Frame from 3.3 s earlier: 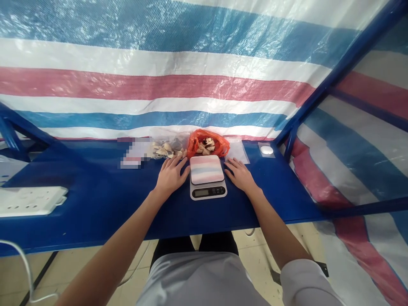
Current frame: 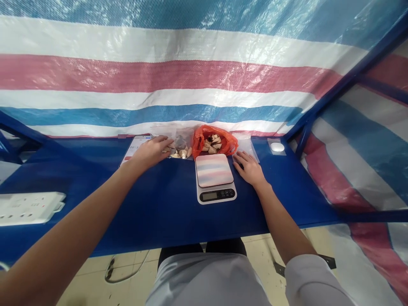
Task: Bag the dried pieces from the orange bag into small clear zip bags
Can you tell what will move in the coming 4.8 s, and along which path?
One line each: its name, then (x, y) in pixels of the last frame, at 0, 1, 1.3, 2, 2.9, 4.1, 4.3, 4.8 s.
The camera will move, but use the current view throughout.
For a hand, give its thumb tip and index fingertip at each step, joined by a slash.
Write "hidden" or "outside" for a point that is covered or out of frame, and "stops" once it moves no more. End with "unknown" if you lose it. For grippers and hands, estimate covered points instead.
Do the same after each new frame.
small clear zip bag for dried pieces: (162, 143) (207, 154) (205, 154) (204, 155) (199, 159) (203, 159) stops
left hand: (170, 150)/(173, 141) (208, 169)/(205, 149) (200, 163)/(199, 148) (204, 154)/(203, 152) (206, 145)/(203, 153) (209, 151)/(204, 153) (210, 149)/(206, 153) (211, 146)/(207, 154)
right hand: (235, 162)/(233, 155) (216, 148)/(213, 138) (216, 146)/(213, 143) (206, 148)/(204, 145) (205, 156)/(202, 151) (210, 152)/(210, 155) (207, 153)/(206, 156) (209, 154)/(207, 157)

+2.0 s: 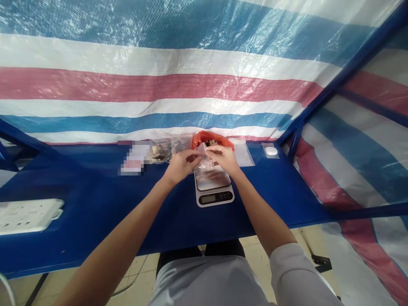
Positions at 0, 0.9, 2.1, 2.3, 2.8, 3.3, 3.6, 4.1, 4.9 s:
left hand: (203, 158)/(202, 156) (204, 150)/(202, 157) (208, 155)/(203, 157) (208, 154)/(204, 158) (210, 151)/(206, 158) (209, 156)/(205, 159) (206, 158)/(203, 160) (210, 153)/(205, 158) (206, 156)/(203, 158)
right hand: (204, 152)/(203, 150) (204, 161)/(200, 156) (209, 156)/(208, 160) (206, 157)/(205, 161) (208, 159)/(205, 161) (206, 159)/(206, 164) (204, 160)/(205, 165) (205, 159)/(205, 163) (205, 158)/(206, 161)

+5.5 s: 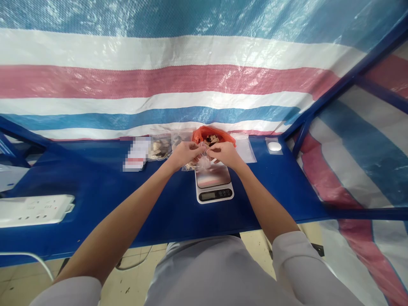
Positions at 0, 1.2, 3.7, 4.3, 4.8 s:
small clear zip bag for dried pieces: (200, 160) (199, 148) (204, 131) stops
left hand: (207, 148)/(200, 155) (199, 161)/(201, 142) (199, 124)/(196, 122) (206, 117)/(203, 122) (200, 126)/(196, 125)
right hand: (206, 152)/(207, 156) (207, 143)/(206, 146) (213, 133)/(212, 135) (213, 134)/(213, 136) (217, 136)/(216, 135)

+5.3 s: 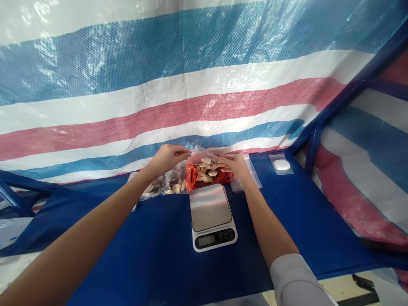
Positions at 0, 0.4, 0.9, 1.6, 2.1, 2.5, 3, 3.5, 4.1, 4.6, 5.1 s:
small clear zip bag for dried pieces: (204, 158) (205, 158) (199, 160) (187, 159) (184, 162) (183, 164) (187, 165) (190, 161) (184, 160) (186, 159) (187, 156)
left hand: (192, 155)/(191, 157) (195, 153)/(194, 155) (191, 154)/(189, 157) (179, 150)/(178, 153) (177, 153)/(176, 156) (174, 156)/(174, 159) (177, 159)/(175, 162) (179, 160)/(178, 163) (172, 157)/(171, 162) (173, 160)/(172, 161) (178, 153)/(177, 156)
right hand: (218, 159)/(217, 160) (220, 158)/(219, 159) (210, 165)/(210, 167) (199, 167)/(199, 168) (195, 171)/(195, 174) (195, 175)/(196, 176) (200, 169)/(200, 171) (204, 163)/(203, 166) (201, 166)/(200, 167) (203, 164)/(203, 162) (202, 166)/(203, 165)

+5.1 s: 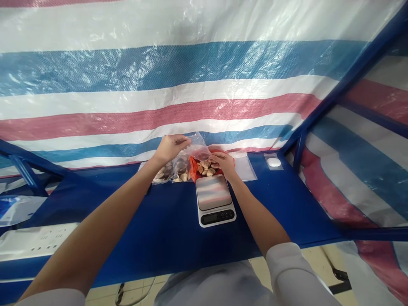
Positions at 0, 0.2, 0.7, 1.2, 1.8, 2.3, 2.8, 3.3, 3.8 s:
small clear zip bag for dried pieces: (198, 146) (195, 146) (200, 147) (202, 150) (207, 158) (218, 165) (236, 172) (244, 169) (246, 165)
left hand: (193, 142)/(190, 146) (191, 140)/(188, 142) (195, 144)/(192, 148) (198, 146)/(195, 149) (199, 154)/(199, 157) (211, 163)/(209, 159) (233, 164)/(230, 166) (238, 167)/(237, 167) (248, 181)/(248, 179)
right hand: (209, 156)/(209, 156) (208, 154)/(208, 155) (210, 155)/(210, 155) (215, 158)/(215, 157) (221, 160)/(220, 159) (227, 165)/(226, 163) (245, 161)/(245, 157) (250, 155)/(250, 153) (250, 152)/(251, 151)

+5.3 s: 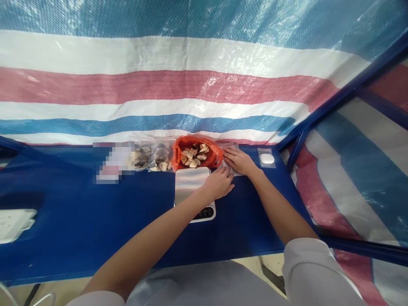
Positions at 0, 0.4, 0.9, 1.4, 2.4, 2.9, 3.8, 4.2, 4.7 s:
small clear zip bag for dried pieces: (161, 157) (161, 157) (161, 157) (161, 157) (161, 157) (161, 157) (162, 154) (161, 156) (150, 159)
left hand: (234, 185)/(232, 174) (235, 184)/(232, 176) (202, 182)/(204, 174) (166, 193)/(169, 182) (167, 188)/(168, 176) (161, 175)/(169, 159) (164, 165)/(170, 160) (162, 163)/(167, 160) (155, 167)/(153, 159)
right hand: (225, 159)/(220, 155) (232, 158)/(226, 154) (225, 180)/(220, 176) (218, 187)/(216, 178) (220, 184)/(216, 176) (221, 176)/(219, 169) (220, 176)/(218, 169) (220, 176)/(219, 169) (219, 177)/(215, 171)

